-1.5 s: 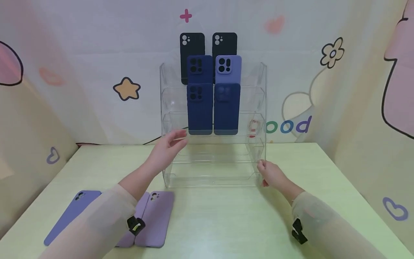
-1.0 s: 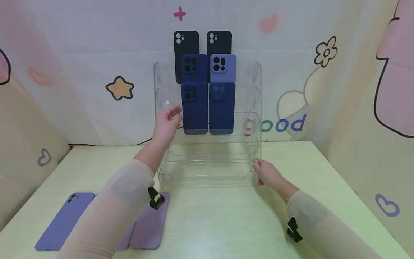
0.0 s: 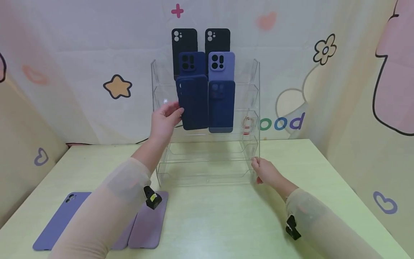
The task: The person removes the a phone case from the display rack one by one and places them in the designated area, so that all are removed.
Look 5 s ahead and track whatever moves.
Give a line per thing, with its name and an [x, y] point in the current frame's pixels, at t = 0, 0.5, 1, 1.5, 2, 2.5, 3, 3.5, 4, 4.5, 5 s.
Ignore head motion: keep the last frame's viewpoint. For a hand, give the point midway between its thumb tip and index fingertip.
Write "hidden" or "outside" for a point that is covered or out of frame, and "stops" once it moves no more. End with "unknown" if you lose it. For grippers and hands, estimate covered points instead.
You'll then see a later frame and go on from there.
navy blue phone case: [193, 103] [192, 128] [190, 142] [189, 155] [188, 178] [184, 202] [180, 218] stops
left hand: [187, 108] [184, 129] [182, 142] [181, 153] [180, 173] [179, 192] [180, 201] [180, 206] [191, 226] [185, 207] [168, 151]

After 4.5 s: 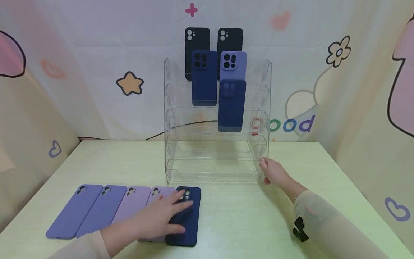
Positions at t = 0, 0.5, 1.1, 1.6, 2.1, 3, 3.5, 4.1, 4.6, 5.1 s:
navy blue phone case: [232, 106] [232, 106] [232, 106] [231, 106] [230, 107] [242, 138] [237, 172] [234, 190] [227, 208] [222, 214]
left hand: [193, 204] [177, 148] [177, 154] stops
right hand: [261, 163] [258, 156] [256, 117] [242, 112] [240, 115] [251, 146] [247, 175] [244, 193] [237, 208] [232, 213]

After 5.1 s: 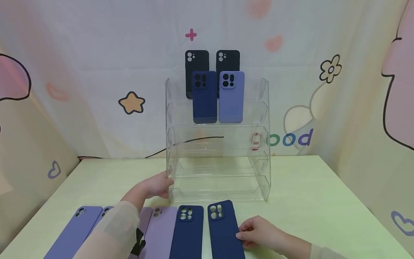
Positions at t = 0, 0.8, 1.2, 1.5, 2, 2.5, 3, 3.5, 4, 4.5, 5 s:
navy blue phone case: [226, 232] [218, 235] stops
lavender phone case: [232, 97] [232, 97] [232, 97] [232, 97] [232, 97] [232, 97] [232, 97] [229, 96] [227, 95] [236, 94] [240, 113]
right hand: [237, 230] [229, 223] [227, 219] [228, 218] [234, 166] [242, 123] [240, 110] [240, 106] [238, 105] [244, 107] [250, 123]

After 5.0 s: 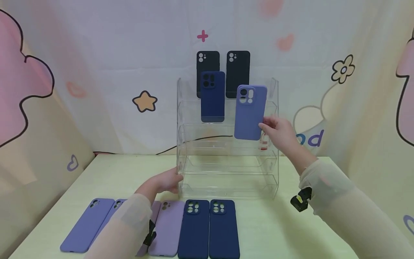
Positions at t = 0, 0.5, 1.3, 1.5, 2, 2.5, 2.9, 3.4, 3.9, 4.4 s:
lavender phone case: [250, 112] [249, 129] [252, 167] [255, 175] [256, 191] [253, 204] [256, 218] [254, 229] stops
right hand: [259, 123] [258, 138] [261, 173] [263, 181] [264, 195] [262, 208] [265, 220] [263, 229] [262, 222] [247, 164]

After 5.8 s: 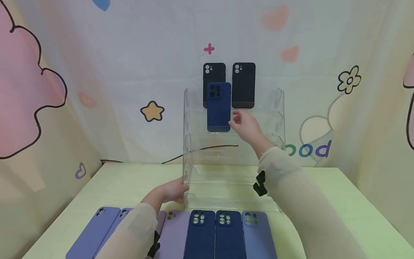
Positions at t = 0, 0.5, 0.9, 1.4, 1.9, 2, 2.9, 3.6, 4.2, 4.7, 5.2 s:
navy blue phone case: [219, 107] [217, 107] [222, 99] [230, 130] [247, 156] [251, 163] [278, 202] [291, 223] [294, 235] [292, 241] [289, 241]
right hand: [231, 119] [228, 117] [231, 114] [240, 141] [255, 165] [259, 171] [287, 208] [301, 228] [304, 238] [305, 243] [299, 225]

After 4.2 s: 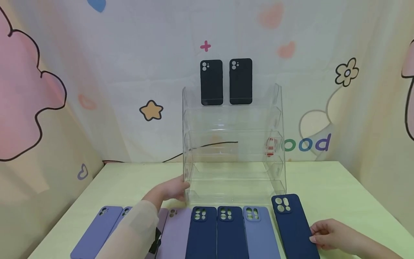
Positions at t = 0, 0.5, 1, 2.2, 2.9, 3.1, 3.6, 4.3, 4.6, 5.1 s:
black phone case: [241, 81] [241, 81] [241, 81] [241, 81] [241, 81] [241, 81] [241, 81] [236, 78] [248, 71] [259, 88]
right hand: [305, 231] [305, 236] [300, 219] [264, 133] [258, 110] [256, 104] [253, 92] [247, 91] [253, 88] [266, 105]

